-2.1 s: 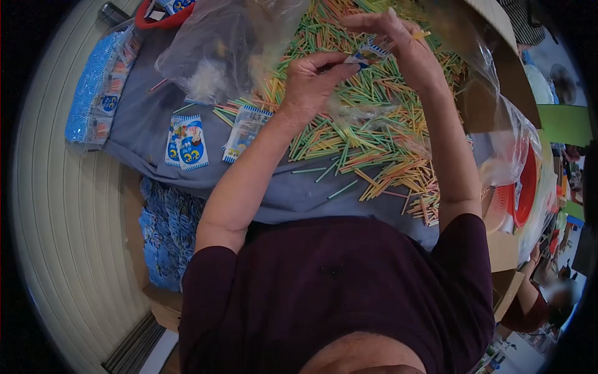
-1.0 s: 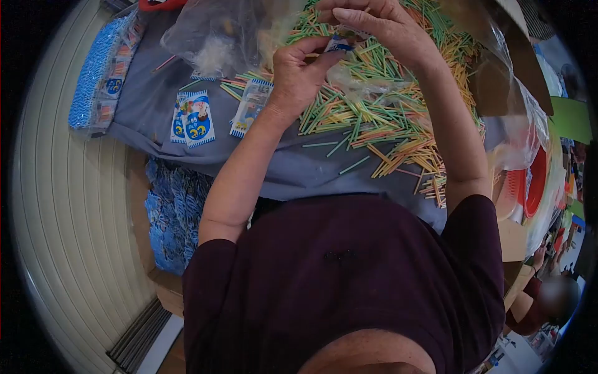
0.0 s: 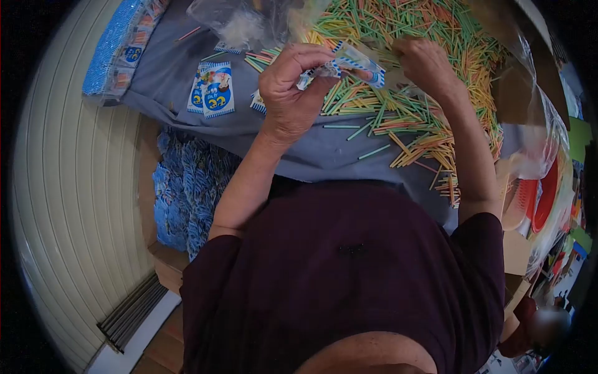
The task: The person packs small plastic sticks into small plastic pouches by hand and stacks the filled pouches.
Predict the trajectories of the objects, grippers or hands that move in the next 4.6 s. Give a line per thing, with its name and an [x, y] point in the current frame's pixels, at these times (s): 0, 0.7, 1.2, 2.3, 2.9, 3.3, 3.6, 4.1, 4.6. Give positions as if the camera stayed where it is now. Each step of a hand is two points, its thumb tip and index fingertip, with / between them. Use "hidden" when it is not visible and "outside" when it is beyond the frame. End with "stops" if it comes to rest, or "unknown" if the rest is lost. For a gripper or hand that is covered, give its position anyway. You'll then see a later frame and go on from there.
blue and white printed pouch: [349, 67] [365, 71] [355, 73] [267, 96] [221, 90] stops
blue and white printed pouch: [260, 99] [260, 99] [260, 99] [260, 99] [292, 74] [292, 80] [296, 78] [292, 79] [286, 83]
left hand: [333, 77]/[330, 60] [342, 77]/[348, 65] [337, 82]/[337, 73] [268, 102]/[262, 92] [294, 85]/[286, 69] [294, 97]/[296, 89] [288, 92]/[293, 81] [280, 93]/[284, 85] [279, 100]/[279, 92]
right hand: [406, 57]/[399, 52] [408, 60]/[407, 57] [391, 56]/[381, 49] [278, 115]/[260, 76] [399, 39]/[410, 32] [405, 46]/[407, 49] [432, 38]/[432, 46] [428, 53]/[425, 51] [426, 57]/[418, 47]

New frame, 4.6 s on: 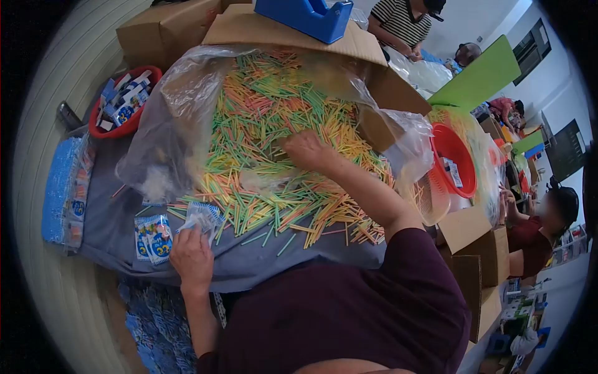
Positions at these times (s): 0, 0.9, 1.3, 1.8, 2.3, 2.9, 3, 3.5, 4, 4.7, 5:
blue and white printed pouch: [201, 223] [201, 221] [259, 193] [267, 167] [255, 157] [181, 234] [162, 237] stops
blue and white printed pouch: hidden hidden [199, 233] [199, 233] [199, 233] [199, 233] [199, 233] [205, 213] [206, 212] [198, 212] [233, 174]
bunch of colored plastic sticks: hidden [291, 132] [316, 134] [292, 147] hidden hidden hidden hidden hidden hidden hidden
bunch of colored plastic sticks: hidden hidden hidden hidden hidden hidden hidden hidden hidden [328, 101] [298, 116]
left hand: [201, 237]/[200, 231] [202, 236]/[197, 229] [255, 208]/[247, 200] [268, 185]/[263, 174] [251, 165]/[251, 155] [183, 237]/[181, 233] [162, 238]/[160, 234] [214, 233]/[209, 223] [207, 230]/[207, 222] [195, 224]/[190, 220] [234, 184]/[228, 179]
right hand: [293, 149]/[285, 145] [293, 114]/[284, 131] [328, 105]/[309, 122] [277, 136]/[259, 151] [248, 131]/[226, 128] [204, 230]/[196, 222] [208, 230]/[198, 223] [346, 131]/[321, 126] [317, 122]/[302, 109] [291, 108]/[284, 109] [272, 125]/[259, 130]

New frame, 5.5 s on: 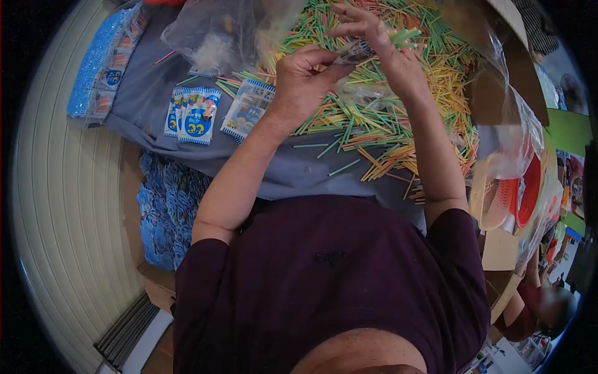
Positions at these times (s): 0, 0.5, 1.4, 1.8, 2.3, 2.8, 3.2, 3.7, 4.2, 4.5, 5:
blue and white printed pouch: [353, 53] [343, 52] [311, 85] [330, 106] [318, 88] [305, 89] [303, 108] [265, 112] [229, 108] [200, 113] [199, 115]
few yellow plastic sticks: hidden hidden hidden hidden [396, 70] [345, 66] hidden hidden hidden hidden hidden
left hand: [348, 71]/[341, 67] [356, 64]/[357, 47] [310, 94]/[308, 78] [301, 105]/[319, 91] [315, 102]/[312, 88] [302, 105]/[298, 90] [307, 108]/[302, 99] [281, 120]/[276, 104] [237, 123]/[234, 108] [196, 109]/[187, 99] [242, 93]/[241, 88]
right hand: [362, 34]/[336, 24] [337, 34]/[317, 27] [425, 71]/[422, 52] [426, 80]/[420, 73] [412, 68]/[401, 55] [365, 66]/[347, 53] [335, 104]/[301, 91] [285, 124]/[255, 100] [344, 107]/[332, 83] [422, 87]/[413, 69] [425, 94]/[418, 83]

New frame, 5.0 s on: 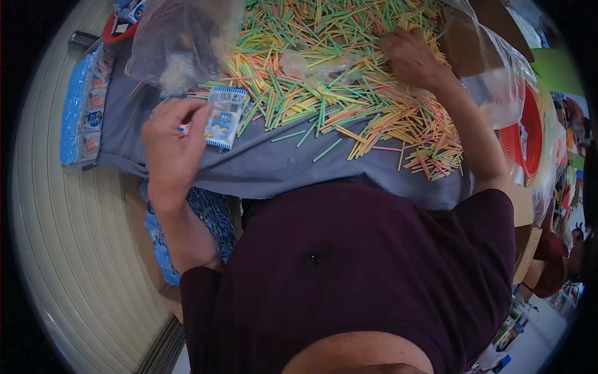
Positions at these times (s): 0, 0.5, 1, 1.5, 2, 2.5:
blue and white printed pouch: [223, 117] [226, 104] [229, 108] [229, 110] [308, 34] [321, 18]
bunch of colored plastic sticks: hidden [387, 0] [371, 1] outside outside outside
left hand: [200, 104]/[198, 99] [238, 122]/[228, 116] [219, 118]/[218, 118] [223, 126]/[222, 120] [298, 49]/[291, 42] [313, 35]/[311, 26]
right hand: [395, 57]/[385, 47] [375, 9]/[370, 8] outside outside/[321, 1] outside outside

